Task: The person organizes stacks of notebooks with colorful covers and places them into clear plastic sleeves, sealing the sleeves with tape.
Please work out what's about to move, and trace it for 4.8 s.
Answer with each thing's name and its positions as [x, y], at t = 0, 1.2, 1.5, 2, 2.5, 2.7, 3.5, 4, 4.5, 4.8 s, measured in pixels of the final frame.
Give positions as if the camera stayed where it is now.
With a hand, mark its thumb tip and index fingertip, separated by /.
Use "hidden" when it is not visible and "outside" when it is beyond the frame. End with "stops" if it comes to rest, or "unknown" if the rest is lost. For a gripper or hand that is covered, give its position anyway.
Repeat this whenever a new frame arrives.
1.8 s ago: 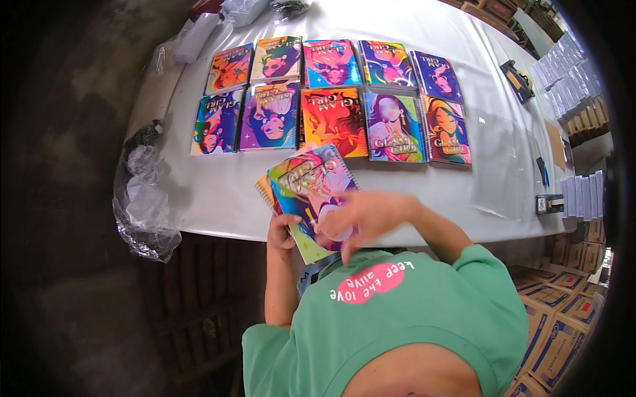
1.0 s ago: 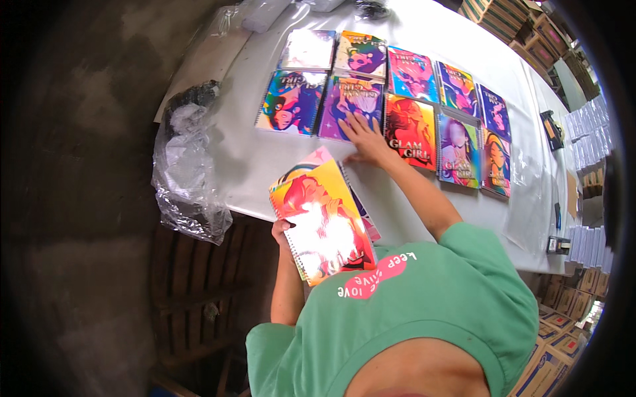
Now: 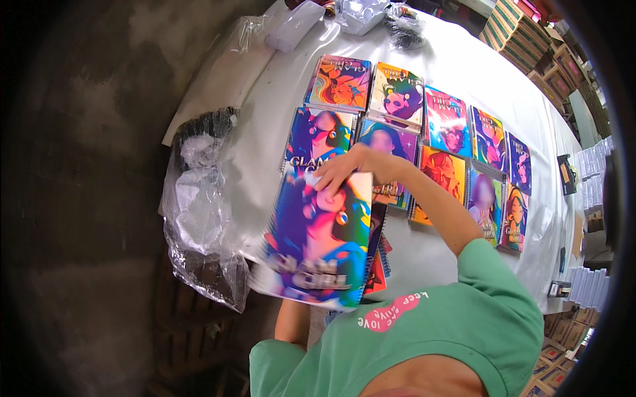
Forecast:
stack of colorful spiral notebooks: [333, 243] [334, 192] [370, 196] [391, 224] [393, 188] [396, 193] [452, 231] [508, 248] [545, 290] [561, 268]
orange and purple notebook: [340, 82] [326, 188] hidden hidden hidden hidden hidden hidden hidden hidden
cream notebook with girl in sunglasses: [396, 93] [398, 96] [380, 174] [388, 227] hidden hidden hidden hidden hidden hidden
pink and cyan notebook: [448, 121] [448, 121] [448, 121] [447, 122] [400, 182] [397, 189] hidden hidden hidden hidden
yellow and navy rainbow notebook: [489, 139] [489, 139] [489, 139] [498, 143] [509, 137] [492, 142] [467, 234] [512, 287] [525, 319] hidden
dark purple notebook: [520, 163] [520, 163] [520, 163] [520, 163] [520, 163] [520, 163] [512, 163] [550, 237] [548, 282] hidden
left hand: [291, 250]/[305, 213] [296, 207]/[307, 183] [324, 188]/[336, 169] [356, 212]/[370, 195] [362, 175]/[375, 162] [368, 177]/[381, 165] [428, 212]/[435, 200] [502, 244]/[503, 232] [547, 256]/[544, 247] [563, 242]/[560, 229]
right hand: [341, 186]/[327, 183] [405, 106]/[401, 93] [431, 119]/[423, 110] [459, 128]/[482, 108] [467, 149]/[478, 114] [486, 168]/[489, 142] [516, 170]/[526, 170] [554, 246]/[556, 233] [549, 294]/[567, 287] [562, 282]/[568, 264]

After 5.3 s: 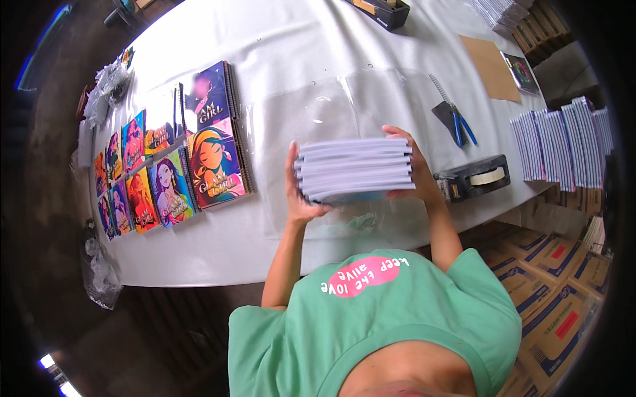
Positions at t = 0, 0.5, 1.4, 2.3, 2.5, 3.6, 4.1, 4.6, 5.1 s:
stack of colorful spiral notebooks: [354, 169] [357, 185] [352, 140] [347, 138] [350, 138] stops
clear plastic wrapping sheet: [348, 149] [348, 149] [348, 149] [349, 143] [351, 144] [330, 162] [327, 164] [329, 163] [337, 156]
left hand: [333, 203]/[299, 147] [345, 198]/[321, 170] [288, 172]/[267, 147] [374, 163]/[335, 103] [340, 121]/[311, 106] [261, 145]/[262, 149] [280, 176]/[271, 165] [280, 187]/[270, 196] [296, 155]/[265, 115]
right hand: [378, 196]/[392, 132] [381, 186]/[389, 138] [361, 142]/[364, 142] [352, 131]/[386, 112] [353, 140]/[388, 111] [268, 202]/[261, 157] [295, 195]/[294, 179] [310, 188]/[317, 181] [328, 188]/[340, 166]

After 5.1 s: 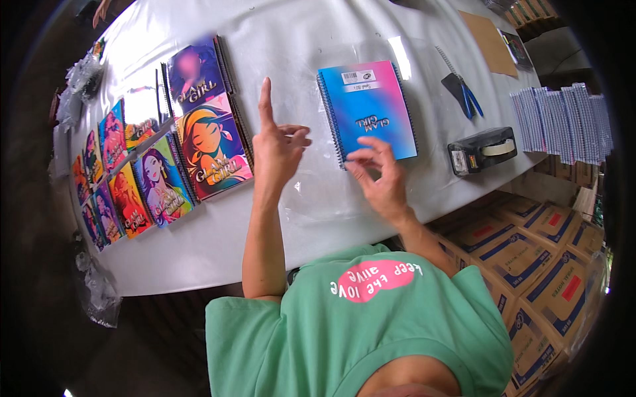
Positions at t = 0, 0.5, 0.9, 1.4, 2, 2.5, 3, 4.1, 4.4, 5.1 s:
clear plastic wrapping sheet: [358, 129] [378, 121] [371, 118] [373, 119] [377, 125] [380, 123] [379, 124] [376, 115] [371, 117] [368, 118]
left hand: [308, 131]/[268, 89] [361, 137]/[334, 74] [396, 142]/[353, 69] [359, 143]/[359, 108] [363, 141]/[363, 101] [362, 140]/[371, 99] [360, 140]/[370, 99] [367, 146]/[383, 110] [368, 149]/[362, 102] [372, 116]/[356, 91]
right hand: [350, 165]/[362, 139] [365, 104]/[395, 80] [362, 104]/[394, 79] [366, 108]/[397, 79] [423, 131]/[453, 119] [435, 120]/[449, 114] [427, 121]/[434, 112] [365, 10]/outside [390, 117]/[367, 107] [370, 122]/[343, 77]

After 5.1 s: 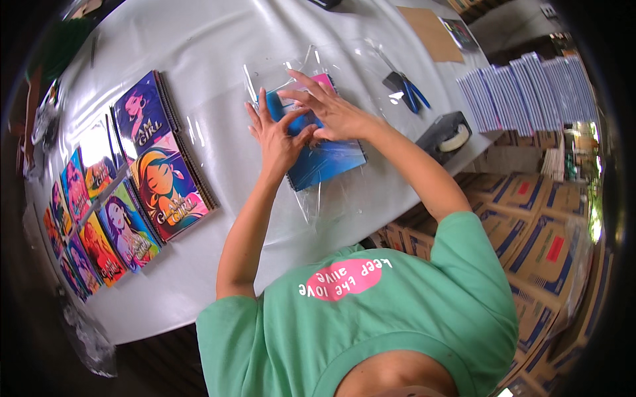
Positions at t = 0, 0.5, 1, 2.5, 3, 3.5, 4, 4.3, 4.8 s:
stack of colorful spiral notebooks: [312, 132] [310, 130] hidden [310, 169] [319, 173] [327, 169] [346, 167] [338, 167] [327, 180]
clear plastic wrapping sheet: [313, 135] [312, 134] hidden [310, 166] [319, 170] [330, 166] [347, 164] [338, 167] [333, 179]
right hand: [316, 138]/[283, 99] [421, 179]/[435, 175] [447, 151]/[437, 149] [333, 189]/[333, 130] [358, 187]/[377, 124] [359, 193]/[344, 168] [442, 146]/[435, 151] [434, 159]/[432, 161] [346, 189]/[313, 93]

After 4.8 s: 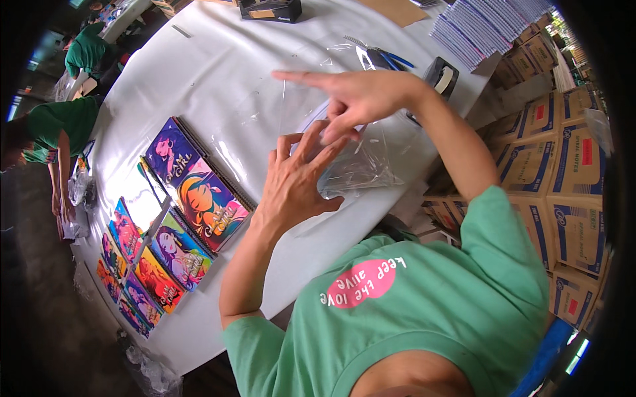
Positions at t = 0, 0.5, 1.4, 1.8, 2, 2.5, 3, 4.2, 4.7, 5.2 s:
stack of colorful spiral notebooks: [323, 139] [328, 136] [322, 147] [324, 150] [323, 150] [335, 133] [330, 133] [332, 141] [333, 138] [335, 151]
clear plastic wrapping sheet: [328, 137] [325, 136] [317, 140] [321, 146] [321, 148] [337, 133] [331, 133] [332, 141] [333, 138] [334, 148]
left hand: [332, 200]/[344, 140] [325, 173]/[331, 153] [279, 111]/[273, 103] [306, 141]/[286, 124] [306, 139]/[294, 126] [331, 159]/[339, 149] [334, 157]/[341, 149] [337, 146]/[299, 113] [347, 142]/[272, 75] [342, 185]/[259, 166]
right hand: [337, 136]/[286, 79] [375, 122]/[336, 96] [329, 129]/[308, 120] [325, 125]/[319, 118] [323, 122]/[317, 119] [436, 96]/[439, 100] [427, 118]/[429, 119] [333, 149]/[341, 167] [343, 175]/[306, 175] [385, 153]/[361, 84]

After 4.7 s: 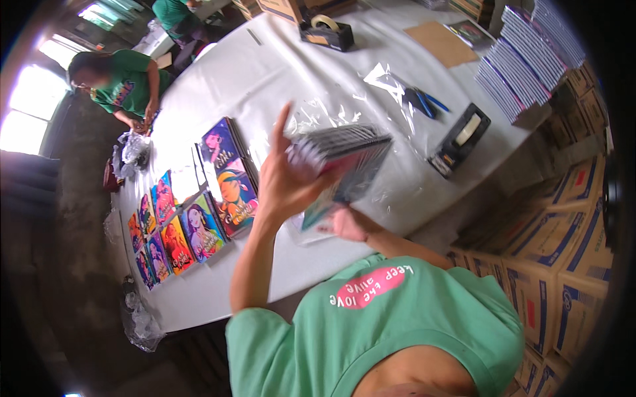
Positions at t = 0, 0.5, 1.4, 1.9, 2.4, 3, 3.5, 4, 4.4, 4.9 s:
stack of colorful spiral notebooks: [338, 169] [326, 181] [325, 183] [319, 181] [321, 177] [317, 175] [331, 174] [338, 171] [334, 171] [330, 170]
clear plastic wrapping sheet: [338, 169] [326, 178] [325, 180] [321, 178] [323, 175] [320, 173] [331, 174] [337, 172] [333, 173] [329, 172]
left hand: [337, 175]/[283, 109] [334, 211]/[267, 178] [324, 219]/[266, 204] [242, 277]/[238, 259] [318, 225]/[325, 183] [310, 225]/[330, 182] [308, 228]/[332, 182] [311, 223]/[340, 178] [312, 221]/[341, 178] [304, 227]/[338, 182]
right hand: [344, 203]/[319, 196] [370, 192]/[354, 126] [364, 200]/[341, 180] [348, 206]/[331, 193] [371, 219]/[330, 198] [375, 213]/[329, 196] [330, 70]/[325, 62] [460, 145]/[458, 151] [453, 172]/[458, 172] [375, 159]/[343, 94]

